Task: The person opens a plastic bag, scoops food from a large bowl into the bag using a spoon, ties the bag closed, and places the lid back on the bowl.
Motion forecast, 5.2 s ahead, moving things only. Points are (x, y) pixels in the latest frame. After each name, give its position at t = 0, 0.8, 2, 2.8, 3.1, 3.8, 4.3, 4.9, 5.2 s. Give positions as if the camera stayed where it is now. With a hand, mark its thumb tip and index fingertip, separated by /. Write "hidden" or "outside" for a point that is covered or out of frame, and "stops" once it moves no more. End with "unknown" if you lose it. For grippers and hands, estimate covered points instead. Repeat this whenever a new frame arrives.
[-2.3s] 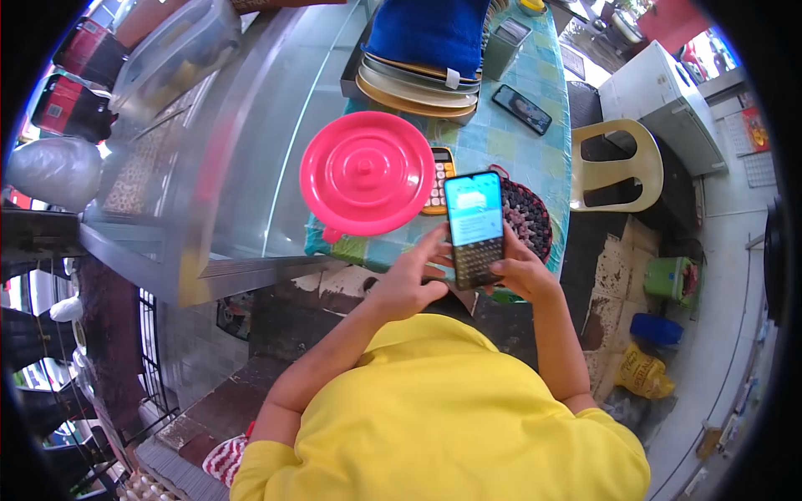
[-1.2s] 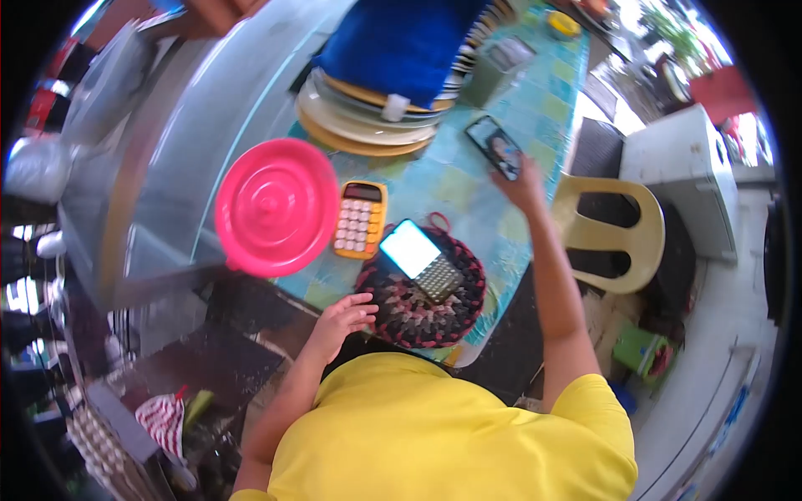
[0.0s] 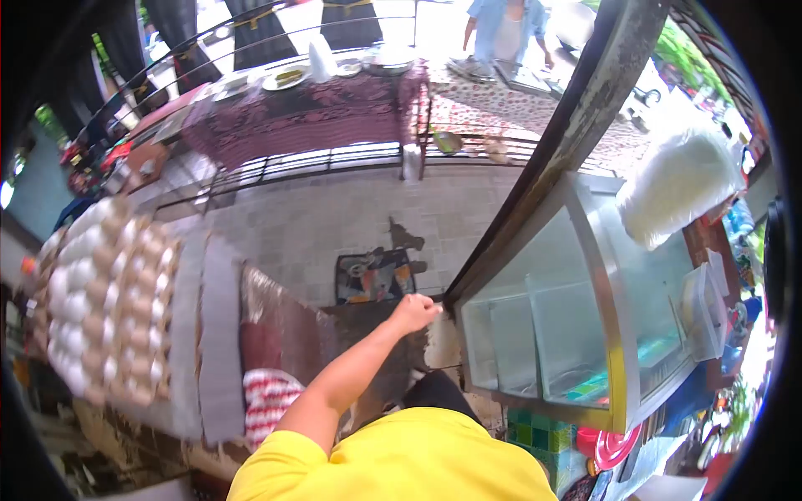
clear plastic bag with rolled rim: hidden hidden (324, 35) (321, 42) (328, 54) (304, 54) (301, 75) (377, 90) (448, 91)
left hand: (439, 310)/(429, 315) (334, 83)/(328, 86) (336, 43)/(334, 41) (319, 38)/(319, 40) (330, 50)/(333, 51) (298, 60)/(296, 65) (294, 81)/(295, 77) (361, 89)/(367, 88) (437, 89)/(448, 88)
right hand: (499, 465)/(499, 463) (409, 148)/(410, 147) (333, 31)/(330, 34) (331, 40)/(336, 37) (335, 50)/(329, 47) (307, 42)/(313, 45) (293, 77)/(296, 79) (378, 103)/(390, 101) (457, 92)/(461, 88)

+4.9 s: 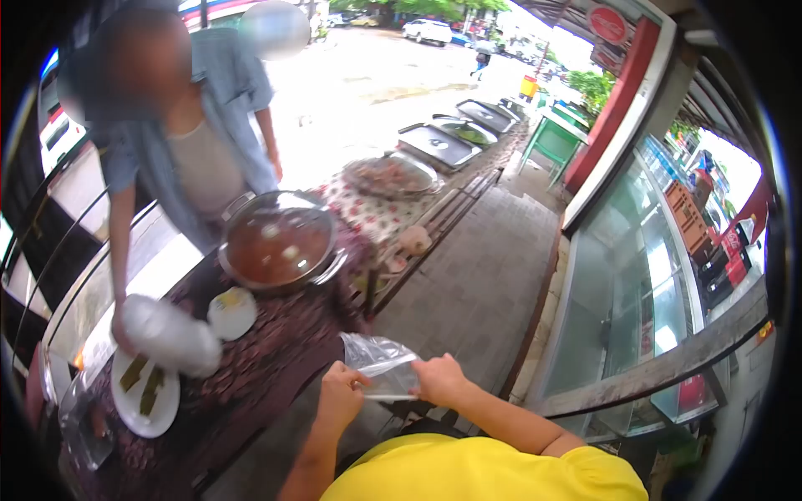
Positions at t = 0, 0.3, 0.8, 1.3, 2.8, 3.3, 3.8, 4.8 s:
clear plastic bag with rolled rim: (380, 366) (510, 295) (556, 202) (566, 160) (536, 119) (534, 121) (534, 125) (525, 123)
large domed steel lid: (513, 106) (513, 106) (513, 106) (513, 106) (506, 100) (486, 100) (479, 111) (481, 112)
left hand: (355, 388)/(366, 379) (479, 295)/(489, 280) (547, 193)/(553, 190) (559, 155)/(562, 154) (536, 123)/(532, 119) (531, 125)/(528, 120) (536, 132)/(531, 126) (527, 122)/(522, 119)
right hand: (414, 392)/(418, 368) (533, 294)/(523, 277) (632, 144)/(630, 144) (622, 124)/(623, 122) (509, 91)/(503, 88) (484, 87)/(478, 81) (479, 101)/(471, 96) (514, 99)/(514, 98)

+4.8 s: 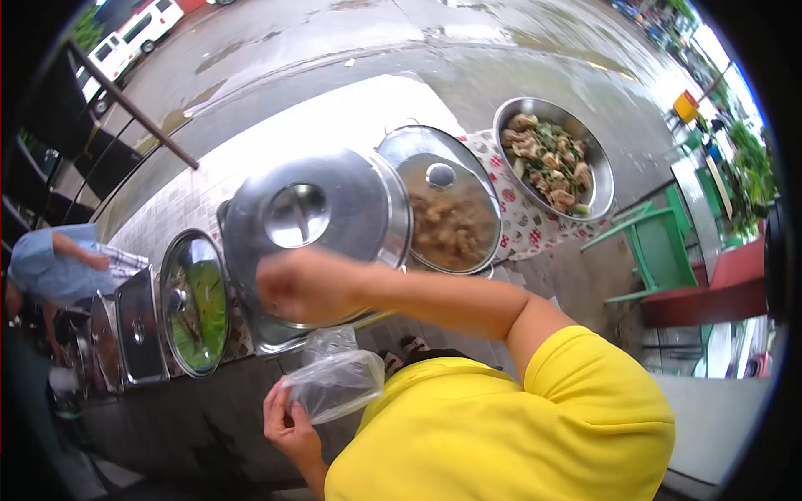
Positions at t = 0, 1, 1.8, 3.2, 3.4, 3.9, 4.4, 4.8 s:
clear plastic bag with rolled rim: (333, 381) (203, 496) (111, 476) (70, 424) (78, 442) (102, 477) (119, 481) (130, 467)
clear plastic liner bag: hidden hidden hidden (60, 409) (75, 433) (113, 479) (117, 481) (137, 470)
left hand: (292, 404)/(287, 384) outside (123, 484)/(119, 482) (57, 400)/(62, 404) (65, 417)/(69, 417) (92, 462)/(94, 463) (113, 476)/(115, 476) (135, 494)/(133, 493)
right hand: (283, 302)/(275, 301) (218, 494)/(195, 478) (102, 470)/(102, 472) (59, 423)/(62, 424) (75, 441)/(78, 444) (131, 496)/(130, 494) outside (150, 483)/(150, 480)

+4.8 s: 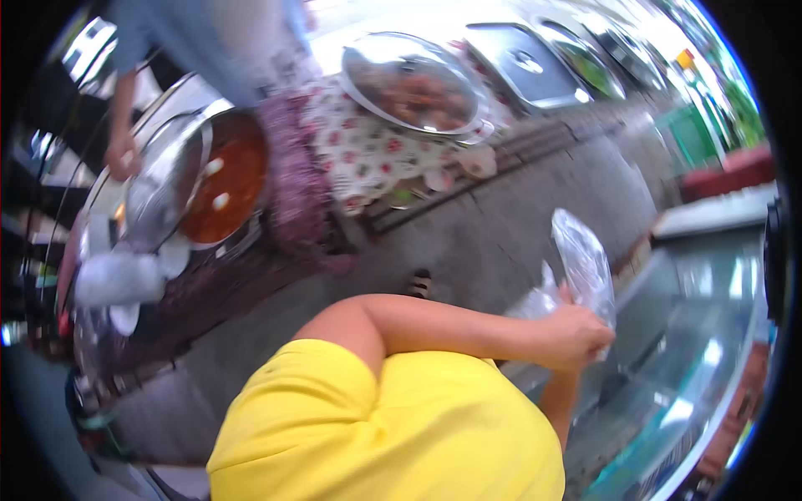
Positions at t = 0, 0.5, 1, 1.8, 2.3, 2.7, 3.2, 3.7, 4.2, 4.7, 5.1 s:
clear plastic bag with rolled rim: (533, 304) (618, 252) (679, 238) (715, 156) (735, 170) (715, 164) (704, 141) (701, 143) (701, 139) (697, 151) (686, 153)
clear plastic liner bag: (583, 267) (652, 206) (669, 193) (742, 180) (722, 135) (707, 132) (709, 143) (700, 136) (703, 133) (696, 148) (684, 149)
left hand: (588, 353)/(593, 345) (643, 216)/(633, 220) (692, 232)/(694, 229) (709, 141)/(712, 144) (729, 157)/(737, 165) (717, 157)/(719, 157) (703, 142)/(704, 135) (703, 148)/(702, 143) (707, 146)/(706, 141) (702, 153)/(703, 152) (698, 160)/(699, 158)
right hand: (577, 305)/(578, 296) (644, 255)/(641, 252) (674, 207)/(668, 205) (741, 174)/(741, 171) (723, 150)/(722, 141) (705, 131)/(703, 122) (701, 127)/(698, 119) (695, 129)/(692, 123) (694, 129)/(690, 124) (687, 146)/(683, 143) (671, 157)/(666, 154)

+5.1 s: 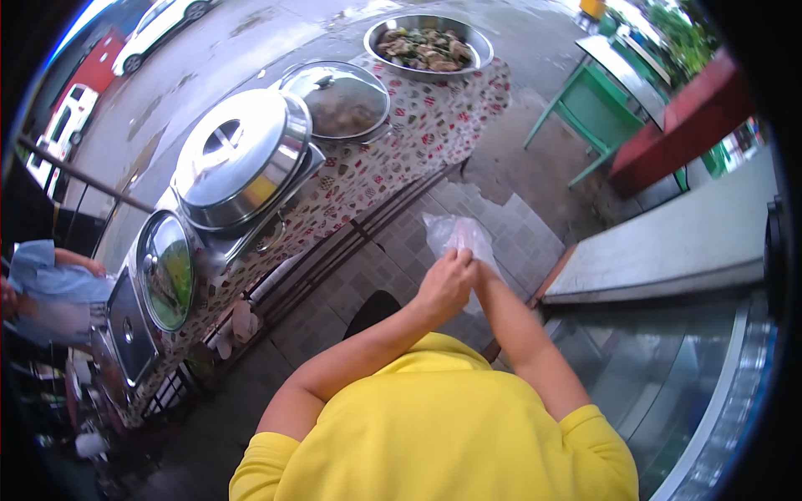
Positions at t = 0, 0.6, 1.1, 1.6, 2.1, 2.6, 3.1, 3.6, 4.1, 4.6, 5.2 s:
clear plastic bag with rolled rim: (461, 245) (474, 205) (350, 288) (249, 417) (224, 422) (219, 434) (225, 441) (227, 439) (217, 448) (196, 472) (238, 460)
clear plastic liner bag: (457, 237) (474, 205) (350, 288) (249, 417) (224, 422) (219, 434) (225, 441) (227, 439) (217, 448) (196, 472) (238, 460)
metal serving spoon: hidden hidden hidden hidden hidden (204, 377) (204, 377) (203, 361) (192, 372) (260, 364) (451, 321)
left hand: (463, 279)/(474, 266) (453, 217)/(453, 211) (336, 329)/(341, 324) (242, 449)/(226, 444) (215, 449)/(204, 446) (211, 434)/(203, 431) (233, 450)/(229, 450) (235, 448)/(229, 447) (226, 458)/(220, 457) (207, 482)/(191, 474) (236, 464)/(220, 452)
right hand: (441, 258)/(434, 254) (467, 223)/(460, 222) (355, 300)/(355, 300) (264, 400)/(269, 400) (246, 423)/(250, 422) (224, 427)/(228, 427) (214, 366)/(217, 367) (216, 351)/(217, 352) (205, 362)/(203, 354) (291, 322)/(296, 316) (458, 334)/(461, 334)

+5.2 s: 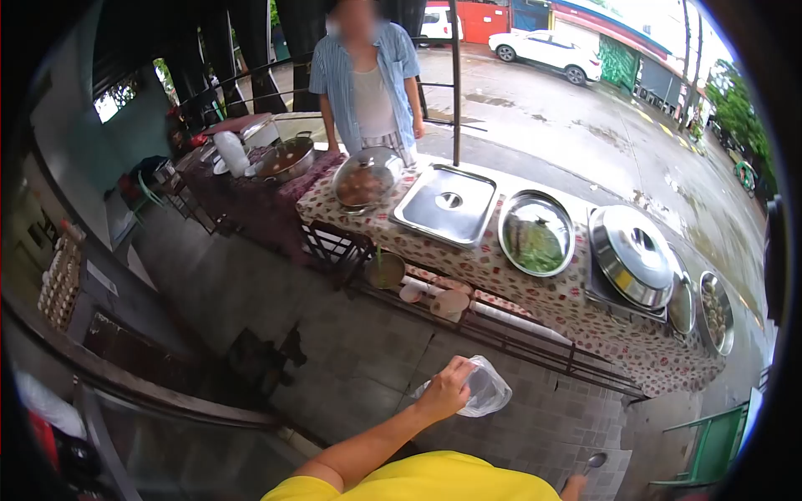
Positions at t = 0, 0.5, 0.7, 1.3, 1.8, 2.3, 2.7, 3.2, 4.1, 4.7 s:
clear plastic bag with rolled rim: (481, 387) (636, 430) (664, 422) (725, 386) (729, 359) (732, 333) (728, 333) (729, 330) (727, 338) (727, 323)
clear plastic liner bag: (481, 387) (636, 430) (664, 422) (725, 386) (730, 357) (732, 330) (728, 330) (729, 328) (727, 336) (727, 322)
metal serving spoon: (593, 463) (617, 492) (643, 489) (716, 435) hidden (762, 307) (750, 308) (750, 304) (744, 320) (751, 310)
left hand: (466, 386)/(476, 366) (627, 421)/(641, 408) (657, 414)/(670, 404) (723, 377)/(728, 371) (727, 352)/(727, 337) (730, 332)/(729, 316) (727, 331)/(724, 316) (727, 329)/(726, 314) (726, 336)/(723, 323) (725, 324)/(724, 308)
right hand: (570, 477)/(569, 480) outside outside (700, 454)/(699, 453) (746, 364)/(744, 367) (754, 327)/(752, 334) (744, 327)/(744, 333) (744, 325)/(743, 327) (737, 341)/(736, 346) (749, 330)/(748, 331)

